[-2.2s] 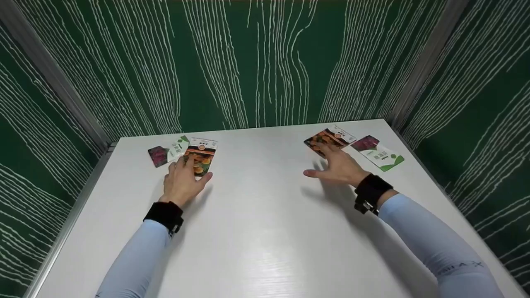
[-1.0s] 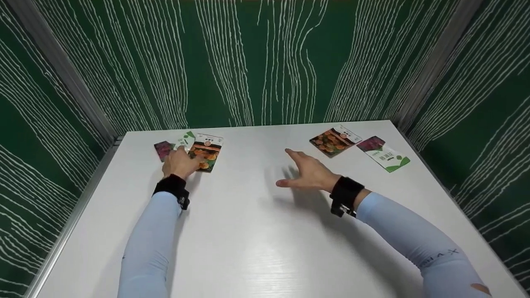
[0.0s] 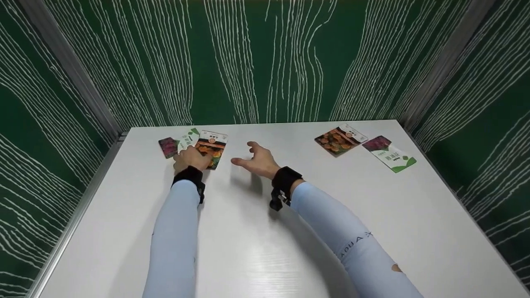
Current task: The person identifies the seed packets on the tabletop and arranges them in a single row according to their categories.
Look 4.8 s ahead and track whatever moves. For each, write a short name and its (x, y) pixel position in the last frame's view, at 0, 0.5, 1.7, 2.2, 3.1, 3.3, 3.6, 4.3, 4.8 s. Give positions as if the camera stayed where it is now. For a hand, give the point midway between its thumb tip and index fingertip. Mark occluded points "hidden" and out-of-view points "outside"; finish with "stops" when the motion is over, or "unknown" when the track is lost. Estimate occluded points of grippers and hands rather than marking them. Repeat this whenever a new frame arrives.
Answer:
orange marigold seed packet: (211, 150) (211, 151) (210, 154) (215, 161) (227, 182) (227, 185) (224, 191) (225, 169) (219, 178)
left hand: (213, 153) (211, 155) (211, 150) (216, 152) (231, 169) (232, 172) (228, 174) (212, 160) (211, 166)
right hand: (251, 150) (246, 152) (244, 158) (244, 155) (240, 162) (241, 168) (243, 173) (248, 161) (244, 175)

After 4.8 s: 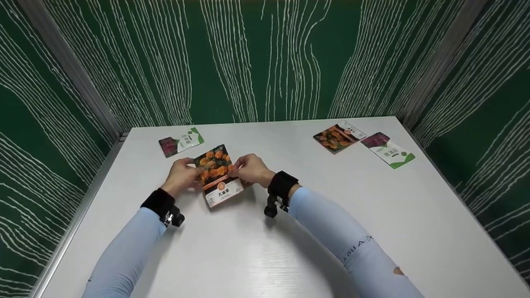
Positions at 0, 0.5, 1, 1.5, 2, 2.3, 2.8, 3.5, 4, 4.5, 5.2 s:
orange marigold seed packet: (218, 175) (208, 195) stops
left hand: (210, 164) (210, 175) (206, 177) (203, 177) (204, 180) (203, 180) (202, 181) (206, 176) (213, 170) (224, 169) (232, 172)
right hand: (242, 173) (235, 198) (235, 199) (232, 197) (231, 196) (230, 194) (231, 190) (234, 182) (244, 168) (252, 161) (266, 150)

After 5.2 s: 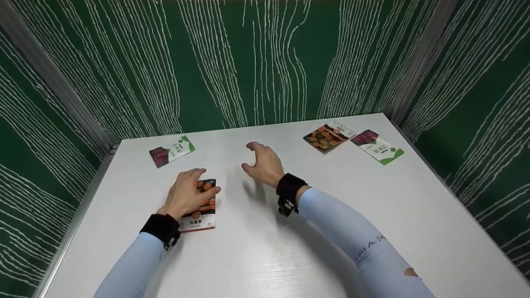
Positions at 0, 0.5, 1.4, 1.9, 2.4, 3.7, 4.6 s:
left hand: (223, 178) (228, 179) (234, 183) (240, 183) (242, 185) (241, 185) (255, 181)
right hand: (255, 154) (271, 150) (317, 139) (332, 143) (336, 144) (334, 138) (333, 134)

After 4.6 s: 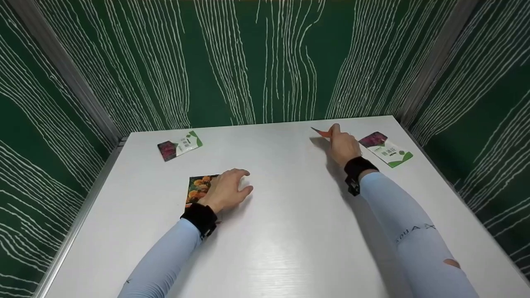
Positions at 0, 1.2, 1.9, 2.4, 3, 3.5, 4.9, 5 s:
orange marigold seed packet: (336, 136) (319, 130) (292, 141) (285, 147) (275, 154) (264, 149) (260, 184) (259, 184)
left hand: (262, 179) (284, 175) (294, 158) (281, 153) (283, 154) (268, 156) (259, 170) (257, 169)
right hand: (342, 135) (325, 130) (306, 143) (294, 152) (284, 166) (286, 164) (278, 172) (277, 173)

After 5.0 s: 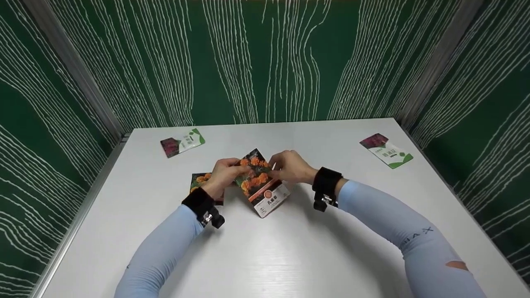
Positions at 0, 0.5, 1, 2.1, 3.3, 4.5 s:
orange marigold seed packet: (261, 182) (252, 176) (248, 183) (247, 193) stops
left hand: (260, 167) (251, 168) (247, 169) (243, 178) (235, 165) (214, 149)
right hand: (279, 171) (275, 171) (274, 184) (273, 193) (279, 180) (278, 166)

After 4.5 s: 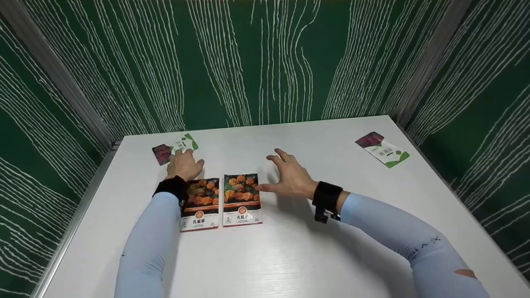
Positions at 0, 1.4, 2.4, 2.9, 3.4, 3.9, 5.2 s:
white, green and purple seed packet: (175, 149) (175, 148) (180, 152) (180, 154) (180, 155) (183, 158) (189, 151)
left hand: (207, 154) (198, 158) (193, 151) (181, 150) (186, 156) (187, 157) (190, 146)

